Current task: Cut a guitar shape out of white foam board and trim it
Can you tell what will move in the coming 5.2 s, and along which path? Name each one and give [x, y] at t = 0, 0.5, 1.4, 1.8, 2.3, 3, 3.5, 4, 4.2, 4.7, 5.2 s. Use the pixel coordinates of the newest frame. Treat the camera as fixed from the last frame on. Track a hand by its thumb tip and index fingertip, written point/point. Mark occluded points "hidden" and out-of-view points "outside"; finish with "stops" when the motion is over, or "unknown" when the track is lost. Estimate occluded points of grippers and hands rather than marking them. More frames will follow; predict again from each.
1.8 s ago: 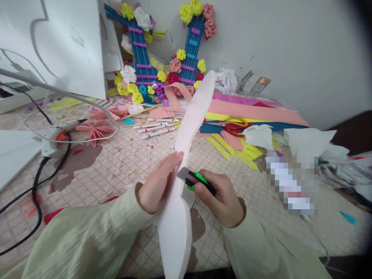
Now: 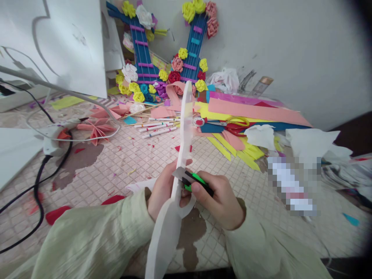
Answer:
white foam board guitar cutout: hidden [175, 178] hidden [176, 172] hidden hidden hidden hidden hidden hidden [192, 129]
green and black utility knife: [195, 181] [193, 182] [194, 188] [194, 188] [193, 190] [193, 189] [191, 191] [218, 184] [218, 185] [223, 174] [216, 172]
left hand: [182, 162]/[193, 162] [177, 157]/[187, 157] [174, 148]/[184, 154] [171, 147]/[179, 150] [180, 154]/[185, 161] [175, 149]/[179, 166] [174, 150]/[179, 155] [182, 154]/[178, 135] [186, 154]/[182, 136] [186, 155]/[179, 134] [181, 150]/[176, 134]
right hand: [190, 187]/[191, 194] [188, 189]/[188, 196] [189, 193]/[200, 202] [189, 194]/[200, 203] [187, 195]/[185, 198] [188, 195]/[195, 203] [186, 196]/[197, 205] [193, 194]/[192, 195] [193, 197]/[192, 194] [203, 176]/[206, 179] [202, 177]/[201, 171]

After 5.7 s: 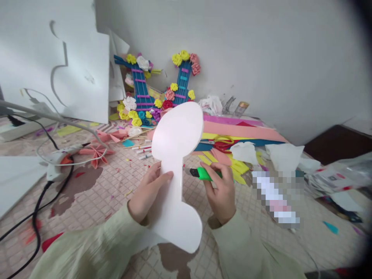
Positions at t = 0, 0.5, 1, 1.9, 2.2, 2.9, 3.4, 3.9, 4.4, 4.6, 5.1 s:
white foam board guitar cutout: [174, 167] [181, 170] [186, 176] [170, 176] [163, 183] stops
green and black utility knife: [206, 174] [223, 170] [213, 178] [210, 177] [196, 188] [231, 156] [249, 139] [185, 170] [182, 185] [182, 189] [189, 194]
small crumpled white tissue: [244, 152] [244, 152] [244, 152] [244, 152] [244, 152] [244, 152] [237, 141] [171, 157] [165, 163] [169, 166] [169, 173]
left hand: [173, 171]/[171, 163] [181, 178]/[172, 164] [185, 185]/[176, 169] [166, 175]/[164, 167] [181, 182]/[182, 176] [150, 157]/[153, 165] [162, 164]/[161, 155] [167, 170]/[173, 164] [157, 162]/[163, 160] [164, 166]/[165, 164] [167, 168]/[163, 174]
right hand: [207, 177]/[200, 165] [211, 170]/[212, 166] [204, 172]/[202, 171] [207, 168]/[203, 173] [189, 182]/[186, 188] unknown

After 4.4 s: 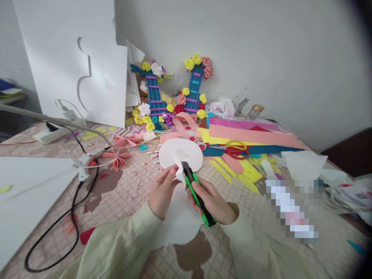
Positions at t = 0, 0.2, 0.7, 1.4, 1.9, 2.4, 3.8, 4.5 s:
green and black utility knife: [198, 194] [198, 197] [204, 202] [205, 197] [202, 201] [203, 201] [206, 204] [208, 205]
small crumpled white tissue: [179, 170] [183, 172] [185, 179] [177, 175] [182, 177] [181, 176] [183, 177] [185, 177]
left hand: [174, 171]/[179, 168] [180, 175]/[181, 171] [183, 177]/[179, 181] [172, 167]/[170, 167] [186, 178]/[184, 182] [178, 171]/[174, 175] [186, 178]/[181, 185] [186, 179]/[180, 186]
right hand: [193, 181]/[189, 190] [192, 185]/[188, 193] [192, 188]/[195, 199] [198, 184]/[196, 196] [192, 189]/[195, 200] [196, 189]/[197, 201] [197, 190]/[196, 202] [200, 190]/[199, 203]

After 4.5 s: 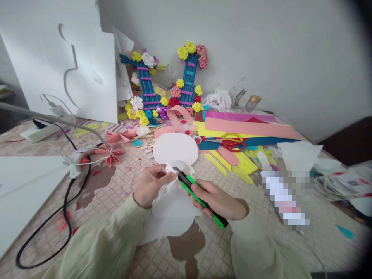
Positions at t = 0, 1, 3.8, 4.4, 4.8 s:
green and black utility knife: [200, 198] [209, 201] [247, 149] [253, 173] [291, 197]
small crumpled white tissue: [176, 170] [177, 179] [257, 138] [263, 142] [263, 142]
white paper guitar template: [166, 228] [166, 228] [166, 228] [166, 228] [149, 232]
left hand: [178, 173]/[172, 180] [183, 185]/[181, 186] [149, 151]/[162, 159] [137, 196]/[143, 189] [144, 236]/[150, 203]
right hand: [191, 183]/[191, 196] [203, 193]/[203, 203] [240, 158]/[249, 143] [220, 173]/[220, 157] [202, 206]/[196, 187]

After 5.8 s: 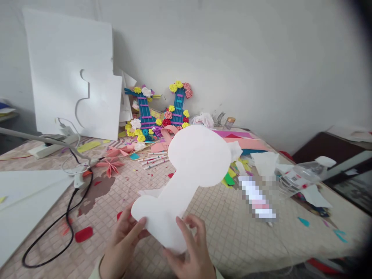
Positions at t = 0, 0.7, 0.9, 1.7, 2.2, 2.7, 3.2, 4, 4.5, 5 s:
white foam board guitar cutout: [183, 182] [180, 221] [189, 211] [175, 190] [183, 204] [180, 205] [179, 211] [171, 215] [172, 208] [175, 206]
left hand: [142, 216]/[139, 200] [130, 194]/[134, 179] [123, 182]/[135, 174] [149, 218]/[150, 205] [150, 227]/[152, 214] [146, 232]/[149, 216] [144, 230]/[150, 213] [144, 225]/[148, 212] [148, 215]/[150, 200] [153, 212]/[153, 198]
right hand: [173, 248]/[181, 219] [247, 219]/[239, 209] [252, 220]/[246, 207] unknown

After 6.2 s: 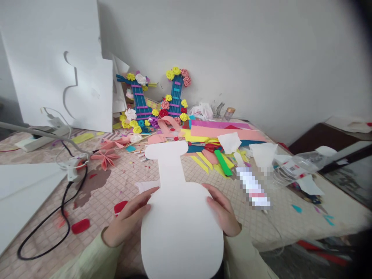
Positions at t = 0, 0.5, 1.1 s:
left hand: [151, 203]/[157, 190] [147, 212]/[154, 198] [147, 209]/[154, 197]

